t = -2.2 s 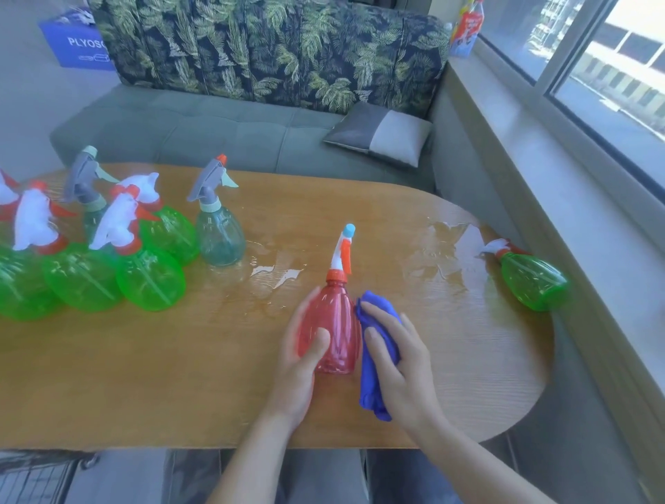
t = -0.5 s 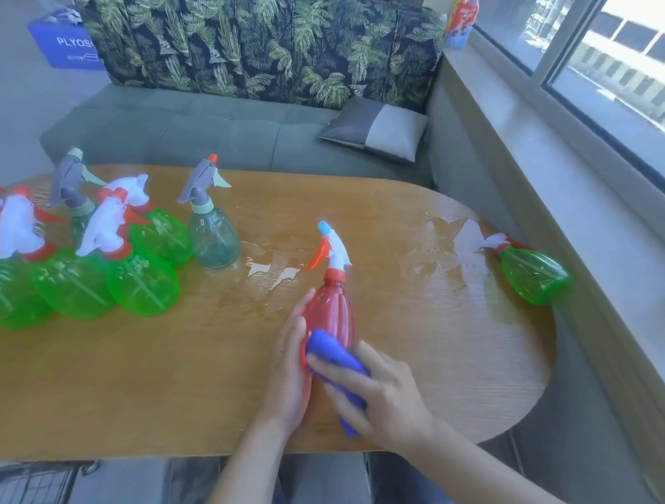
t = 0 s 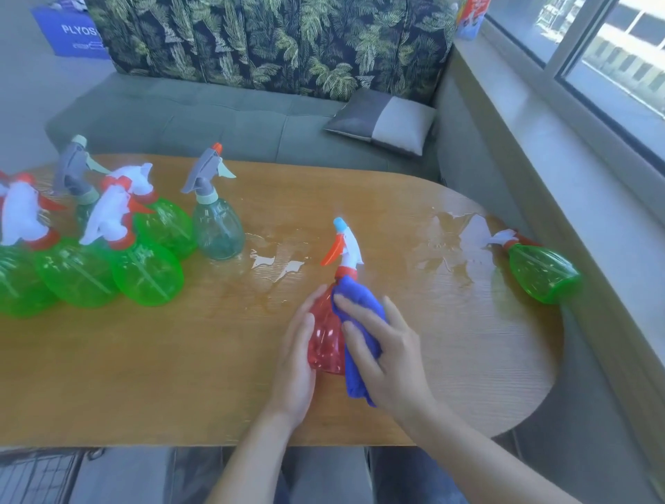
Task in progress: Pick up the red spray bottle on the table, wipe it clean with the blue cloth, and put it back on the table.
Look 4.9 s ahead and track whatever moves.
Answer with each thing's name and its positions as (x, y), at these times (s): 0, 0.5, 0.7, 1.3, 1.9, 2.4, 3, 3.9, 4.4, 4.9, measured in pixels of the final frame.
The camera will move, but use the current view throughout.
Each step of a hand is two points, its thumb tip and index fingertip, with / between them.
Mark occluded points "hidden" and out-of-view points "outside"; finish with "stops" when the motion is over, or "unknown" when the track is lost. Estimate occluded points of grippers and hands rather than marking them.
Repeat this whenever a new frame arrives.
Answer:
red spray bottle: (332, 306) (331, 309) (340, 312) (339, 310) (335, 316) (342, 316) (344, 317) (345, 319) (340, 316) (337, 315)
blue cloth: (360, 358) (378, 353) (382, 348) (339, 371) (372, 305) (383, 271) (371, 259) (372, 248) (416, 272) (400, 280)

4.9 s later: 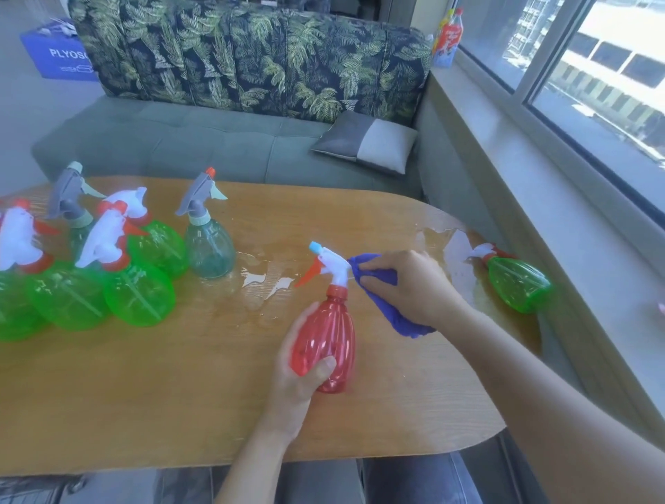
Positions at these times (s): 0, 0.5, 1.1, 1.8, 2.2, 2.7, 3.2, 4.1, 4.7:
red spray bottle: (328, 329) (336, 333) (322, 326) (337, 321) (342, 324) (336, 323) (333, 325) stops
blue cloth: (388, 294) (356, 254) (380, 333) (376, 368) (380, 370) (377, 372) (368, 364) (361, 294) (375, 277)
left hand: (348, 353)/(321, 303) (357, 355)/(329, 302) (335, 351)/(308, 312) (360, 351)/(324, 304) (364, 350)/(329, 304) (340, 341)/(320, 296) (335, 329)/(319, 298) (353, 355)/(323, 304) (350, 355)/(322, 303)
right hand: (366, 273)/(358, 266) (351, 251)/(345, 240) (374, 305)/(369, 290) (373, 343)/(366, 324) (375, 345)/(371, 326) (370, 344)/(368, 328) (357, 344)/(354, 323) (348, 285)/(341, 272) (365, 268)/(359, 257)

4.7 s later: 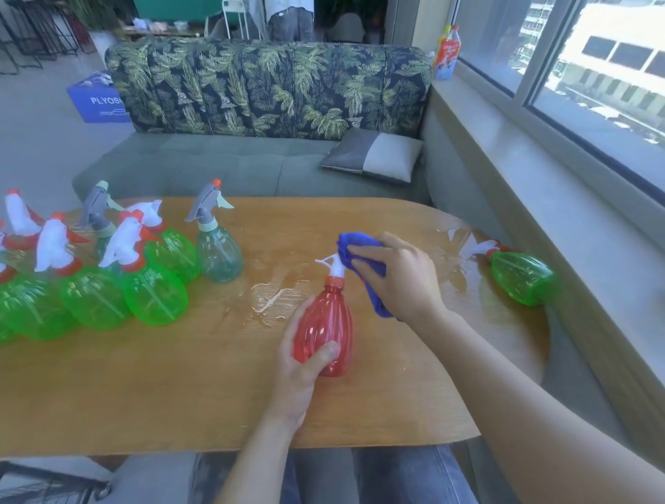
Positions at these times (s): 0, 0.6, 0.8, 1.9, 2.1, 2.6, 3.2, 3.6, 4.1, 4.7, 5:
red spray bottle: (327, 318) (328, 318) (330, 318) (320, 268) (323, 168) outside hidden hidden hidden hidden hidden
blue cloth: (367, 268) (381, 281) (401, 311) (399, 252) (399, 205) outside hidden hidden hidden hidden hidden
left hand: (342, 340)/(316, 294) (343, 338)/(316, 293) (343, 336)/(318, 292) (333, 287)/(305, 245) (328, 174)/(299, 141) unknown
right hand: (357, 260)/(351, 250) (367, 272)/(361, 262) (385, 301)/(378, 290) (383, 239)/(376, 222) (377, 189)/(366, 166) unknown

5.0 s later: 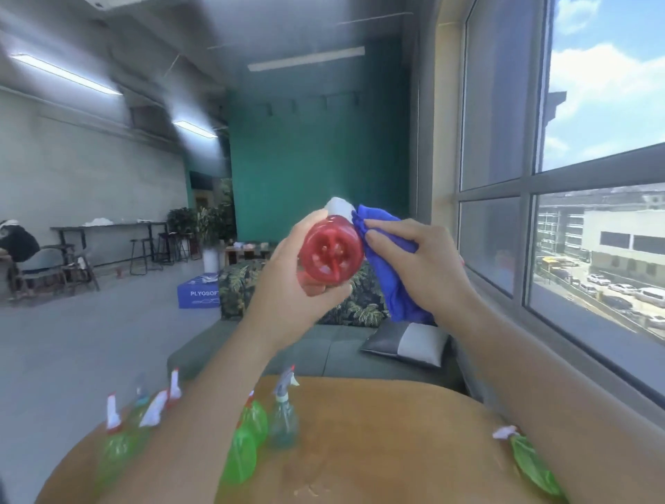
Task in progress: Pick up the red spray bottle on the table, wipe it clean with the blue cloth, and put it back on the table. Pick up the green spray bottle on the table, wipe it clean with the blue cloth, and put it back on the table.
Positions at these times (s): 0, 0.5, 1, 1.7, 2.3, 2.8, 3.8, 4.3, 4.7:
red spray bottle: (332, 248) (308, 366) (297, 458) (281, 450) (276, 445) stops
blue cloth: (392, 265) (352, 405) (332, 499) (308, 476) (313, 476) (423, 494) outside outside outside
green spray bottle: (532, 460) (532, 460) (532, 460) (532, 460) (532, 460) (532, 460) (536, 473) (519, 467) (502, 470)
left hand: (353, 287)/(335, 216) (313, 379)/(299, 349) (307, 483)/(283, 449) (288, 479)/(259, 450) (290, 487)/(261, 458) (398, 474)/(369, 439) (558, 478)/(546, 442) (533, 469)/(520, 438) (521, 475)/(508, 445)
right hand: (369, 236)/(363, 223) (337, 375)/(332, 369) (321, 468)/(316, 465) (299, 448)/(298, 443) (308, 450)/(305, 444) (418, 463)/(413, 455) (567, 496)/(565, 490) (557, 490)/(559, 487) (549, 499)/(551, 491)

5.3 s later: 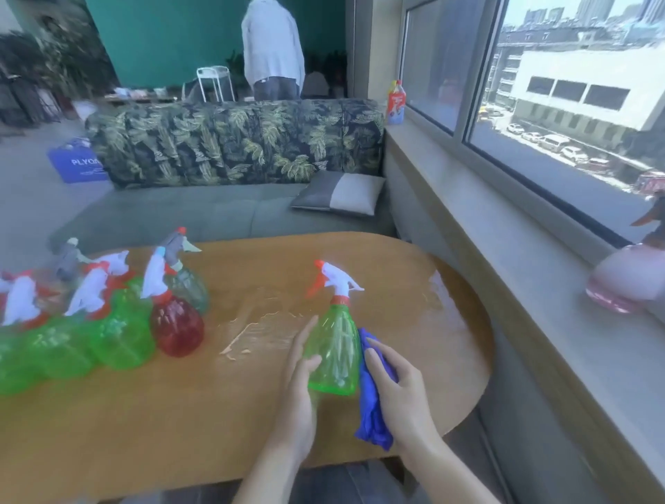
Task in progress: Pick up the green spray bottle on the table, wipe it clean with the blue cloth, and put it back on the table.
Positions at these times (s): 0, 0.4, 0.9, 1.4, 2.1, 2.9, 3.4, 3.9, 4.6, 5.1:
blue cloth: (374, 390) (334, 355) (287, 369) (302, 351) (302, 352) (321, 395) (329, 373) (288, 393) (287, 397) (300, 372)
green spray bottle: (337, 343) (316, 359) (302, 366) (302, 365) (300, 365) (299, 357) (313, 355) (310, 356) (313, 356) (310, 367)
left hand: (318, 355)/(315, 316) (259, 360)/(283, 335) (247, 364)/(273, 340) (250, 364)/(272, 338) (244, 362)/(268, 340) (283, 375)/(268, 338) (272, 370)/(275, 337) (260, 360)/(274, 340) (256, 363)/(278, 340) (257, 363)/(281, 340)
right hand: (369, 351)/(357, 340) (328, 332)/(317, 314) (282, 368)/(273, 356) (290, 332)/(283, 315) (290, 333)/(285, 316) (320, 361)/(313, 349) (328, 351)/(317, 333) (283, 394)/(271, 374) (280, 398)/(267, 379) (289, 363)/(283, 341)

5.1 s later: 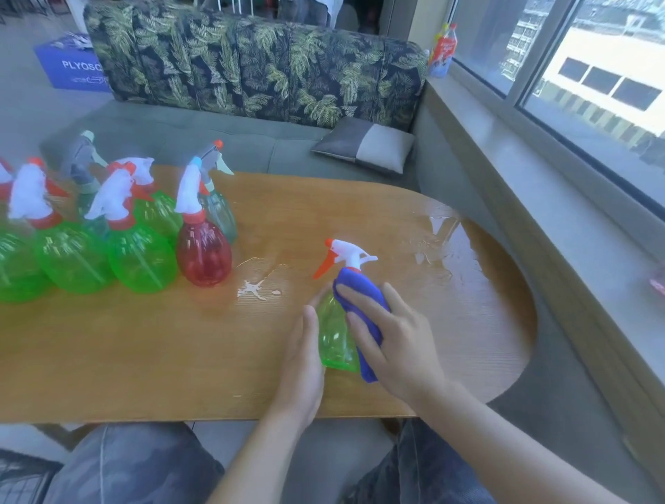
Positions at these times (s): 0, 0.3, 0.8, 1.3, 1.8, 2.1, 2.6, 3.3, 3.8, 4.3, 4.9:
blue cloth: (363, 317) (352, 376) (382, 360) (387, 345) (345, 340) (374, 311) (345, 366) (339, 355) (380, 352) (386, 310) (343, 362)
left hand: (312, 301)/(334, 281) (313, 300)/(338, 283) (360, 328)/(336, 280) (328, 316)/(334, 278) (321, 309)/(335, 285) (325, 309)/(337, 285) (322, 311)/(339, 285) (316, 309)/(333, 284) (352, 327)/(333, 282) (331, 312)/(338, 280) (319, 310)/(332, 288)
right hand: (353, 305)/(343, 281) (348, 382)/(328, 362) (387, 326)/(383, 309) (386, 314)/(381, 296) (340, 344)/(325, 326) (366, 303)/(353, 279) (339, 373)/(324, 355) (331, 362)/(317, 342) (370, 327)/(369, 303) (386, 295)/(375, 272) (345, 360)/(327, 344)

